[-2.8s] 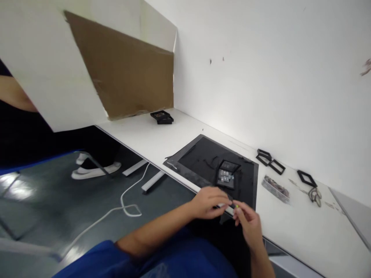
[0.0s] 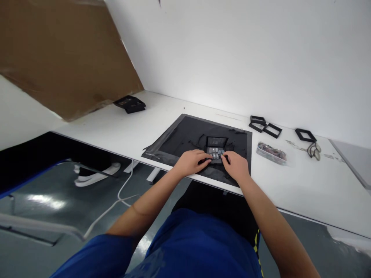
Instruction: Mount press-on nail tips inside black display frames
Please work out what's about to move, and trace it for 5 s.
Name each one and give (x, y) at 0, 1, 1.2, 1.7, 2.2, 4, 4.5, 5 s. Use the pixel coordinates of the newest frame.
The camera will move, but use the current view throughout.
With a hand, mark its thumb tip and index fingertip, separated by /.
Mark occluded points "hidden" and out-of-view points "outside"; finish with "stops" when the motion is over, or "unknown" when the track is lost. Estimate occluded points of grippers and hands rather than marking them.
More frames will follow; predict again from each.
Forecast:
clear plastic box of nail tips: (272, 154) (272, 156) (264, 158) (261, 170) (273, 158) stops

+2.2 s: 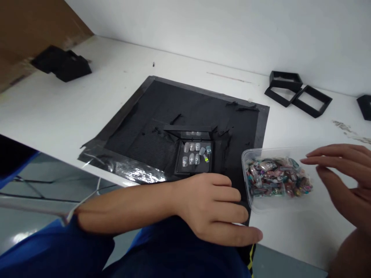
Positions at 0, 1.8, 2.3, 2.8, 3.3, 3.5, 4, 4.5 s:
black display frame with nail tips: (194, 153) (194, 153) (194, 153) (186, 154) (187, 158) (186, 158) (178, 160) (190, 156)
left hand: (248, 239)/(252, 237) (249, 242)/(252, 241) (165, 138)/(179, 125) (179, 151)/(180, 115) (178, 145)/(186, 132) (177, 144)/(186, 132) (153, 144)/(186, 133) (181, 143)/(191, 135)
right hand: (317, 168)/(305, 164) (315, 203)/(314, 202) (291, 170)/(290, 158) unknown

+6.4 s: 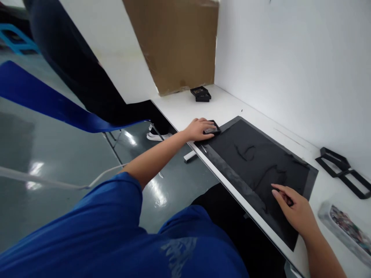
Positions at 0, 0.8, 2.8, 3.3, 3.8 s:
black display frame with nail tips: (211, 129) (184, 99) (186, 101) stops
empty black hinged display frame: (356, 184) (356, 184) hidden (316, 187) hidden
left hand: (213, 136)/(215, 129) (192, 104)/(189, 100) (275, 173)/(279, 166) (265, 157)/(266, 149) (268, 166)/(269, 155)

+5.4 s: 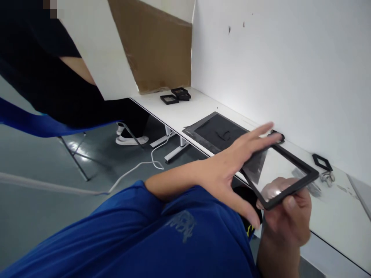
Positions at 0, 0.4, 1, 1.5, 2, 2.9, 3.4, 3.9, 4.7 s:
empty black hinged display frame: (278, 173) (255, 180) (262, 179) (262, 195) (257, 189) (249, 157) (237, 137) (233, 137) (234, 135)
empty black display frame: (322, 162) (322, 162) (322, 162) (322, 162) (322, 162) (322, 162) (322, 162) (322, 162) (308, 148)
left hand: (253, 236)/(282, 137) (254, 192)/(264, 175) (244, 213)/(257, 185) (253, 236)/(292, 180) (239, 227)/(279, 176) (248, 146)/(255, 140) (244, 128)/(242, 129) (236, 127)/(234, 124) (234, 128)/(233, 126)

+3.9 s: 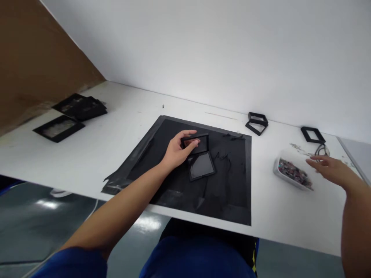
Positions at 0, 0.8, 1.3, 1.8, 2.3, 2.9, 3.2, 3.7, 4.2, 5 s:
empty black display frame: (312, 134) (298, 124) (254, 117) (254, 116) (256, 118) (259, 121) (257, 128) (254, 129) (261, 123) (259, 126)
left hand: (199, 142)/(195, 132) (195, 145)/(193, 140) (198, 147)/(197, 143) (199, 149)/(198, 144) (199, 148)/(198, 143) (200, 149)/(201, 145) (200, 149)/(201, 145) (200, 150)/(200, 146) (198, 146)/(199, 143) (198, 145)/(197, 142)
right hand: (314, 158)/(319, 157) (296, 130)/(301, 129) (252, 120)/(257, 117) (250, 120)/(257, 119) (253, 121)/(259, 114) (246, 134)/(256, 120) (250, 142)/(254, 118) (252, 141)/(255, 117) (259, 131)/(259, 113) unknown

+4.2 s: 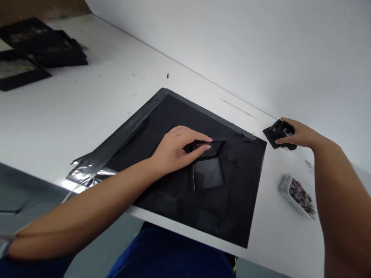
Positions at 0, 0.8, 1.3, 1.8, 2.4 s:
empty black display frame: (281, 130) (276, 133) (273, 134) (273, 132) (273, 128)

